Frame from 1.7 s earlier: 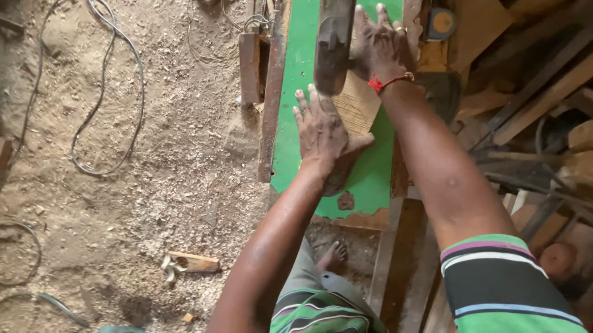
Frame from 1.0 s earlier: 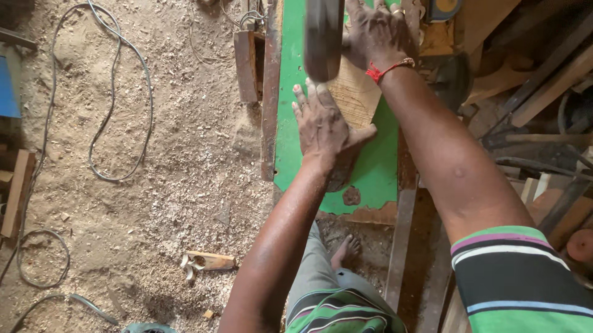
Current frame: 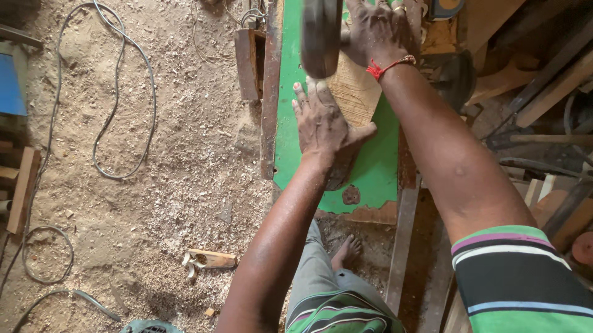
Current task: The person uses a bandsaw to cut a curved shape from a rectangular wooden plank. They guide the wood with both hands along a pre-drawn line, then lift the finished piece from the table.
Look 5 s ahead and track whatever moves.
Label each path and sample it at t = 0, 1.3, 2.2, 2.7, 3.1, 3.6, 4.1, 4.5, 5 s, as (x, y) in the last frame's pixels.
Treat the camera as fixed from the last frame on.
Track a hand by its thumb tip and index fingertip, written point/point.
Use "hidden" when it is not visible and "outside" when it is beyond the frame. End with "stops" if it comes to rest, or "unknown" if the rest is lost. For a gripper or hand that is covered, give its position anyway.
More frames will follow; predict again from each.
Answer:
wooden plank: (356, 93) (367, 89) (369, 88) (368, 89) (367, 88) (363, 88) (359, 89) stops
left hand: (373, 127)/(318, 79) (382, 127)/(325, 76) (386, 125)/(326, 75) (384, 125)/(325, 73) (384, 126)/(323, 71) (380, 126)/(324, 74) (378, 128)/(318, 70) (375, 128)/(318, 73) (373, 130)/(314, 69)
right hand: (324, 29)/(347, 2) (358, 23)/outside (366, 17)/outside (354, 23)/outside (370, 11)/outside (370, 26)/outside (345, 26)/outside (347, 22)/outside (338, 21)/outside

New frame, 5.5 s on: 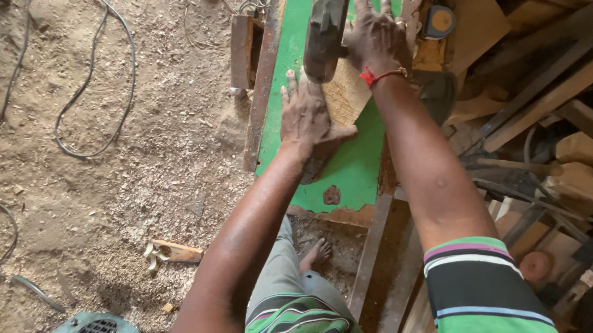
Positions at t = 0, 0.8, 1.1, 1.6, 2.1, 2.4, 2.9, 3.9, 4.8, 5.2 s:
right hand: (330, 28)/outside (346, 23)/outside (335, 30)/(360, 1) (333, 26)/outside (336, 21)/outside (341, 28)/outside (360, 28)/outside (362, 30)/outside (349, 23)/outside (340, 22)/outside

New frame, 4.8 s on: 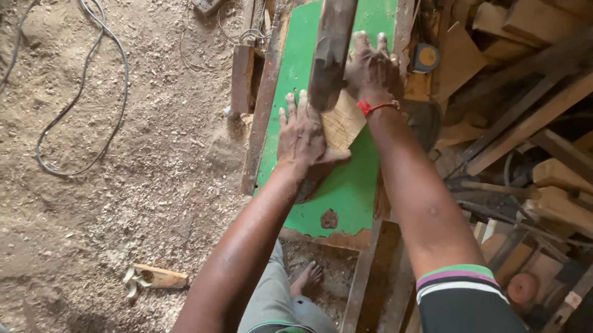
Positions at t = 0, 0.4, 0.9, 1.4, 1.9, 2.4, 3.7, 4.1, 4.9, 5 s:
wooden plank: (341, 120) (343, 117) (348, 117) (352, 114) (354, 113) (351, 113) (347, 116) (344, 117) (347, 126) (349, 127)
left hand: (350, 159)/(307, 92) (350, 156)/(310, 96) (354, 154)/(313, 94) (335, 112)/(318, 89) (364, 153)/(315, 93) (361, 153)/(315, 90) (356, 154)/(312, 88) (351, 154)/(313, 91) (348, 162)/(312, 96) (349, 163)/(313, 98)
right hand: (343, 55)/(362, 34) (334, 54)/(362, 31) (349, 65)/(360, 23) (355, 62)/(377, 14) (350, 65)/(372, 16) (345, 61)/(362, 21) (361, 48)/(354, 25) (342, 62)/(355, 21) (359, 77)/(373, 31) (352, 82)/(376, 30)

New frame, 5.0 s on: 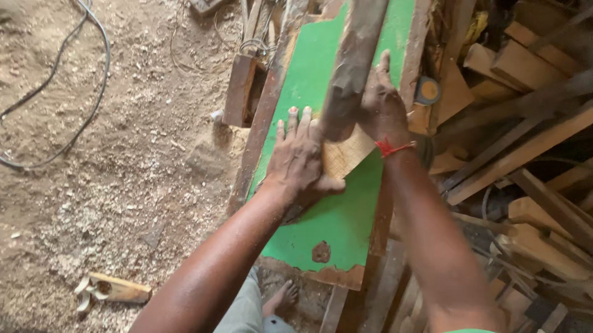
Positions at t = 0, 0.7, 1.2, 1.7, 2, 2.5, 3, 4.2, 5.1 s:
wooden plank: (346, 151) (341, 145) (332, 142) (329, 142) (329, 140) (327, 139) (329, 138) (342, 134) (341, 134)
left hand: (343, 189)/(312, 118) (348, 181)/(309, 109) (332, 180)/(302, 110) (332, 182)/(301, 106) (332, 180)/(301, 106) (328, 181)/(301, 106) (329, 177)/(303, 104) (340, 177)/(309, 108) (338, 177)/(309, 108)
right hand: (352, 105)/(380, 57) (367, 82)/(371, 50) (345, 84)/(363, 56) (349, 83)/(362, 59) (349, 82)/(360, 58) (348, 83)/(360, 61) (350, 82)/(360, 60) (350, 78)/(373, 57) (354, 83)/(374, 59)

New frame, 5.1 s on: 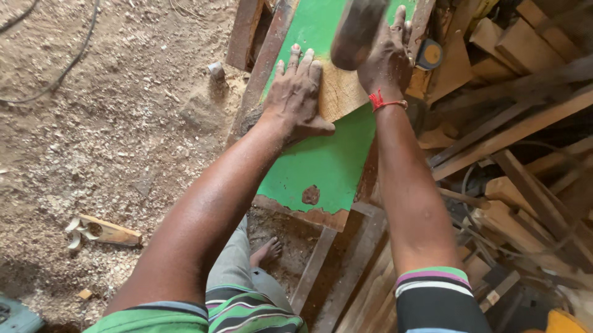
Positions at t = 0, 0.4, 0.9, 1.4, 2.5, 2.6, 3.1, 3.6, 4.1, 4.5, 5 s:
wooden plank: (341, 92) (338, 96) (333, 102) (331, 101) (323, 93) (323, 93) (320, 90) stops
left hand: (334, 133)/(312, 60) (330, 133)/(312, 60) (327, 137)/(310, 62) (324, 136)/(310, 55) (315, 131)/(305, 51) (314, 131)/(305, 51) (312, 132)/(314, 54) stops
right hand: (360, 39)/(383, 16) (367, 38)/(380, 19) (364, 44)/(378, 21) (362, 39)/(378, 21) (357, 39)/(372, 21) stops

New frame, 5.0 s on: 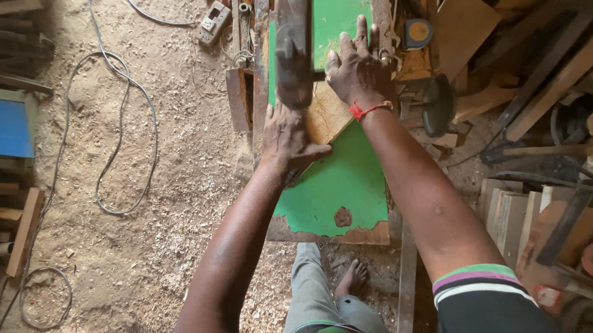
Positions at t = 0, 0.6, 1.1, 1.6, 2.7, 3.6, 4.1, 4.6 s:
left hand: (330, 152)/(303, 91) (330, 150)/(298, 94) (328, 152)/(302, 93) (330, 150)/(298, 91) (328, 151)/(297, 98) (326, 150)/(296, 100) (325, 148)/(297, 103) (325, 147)/(294, 100)

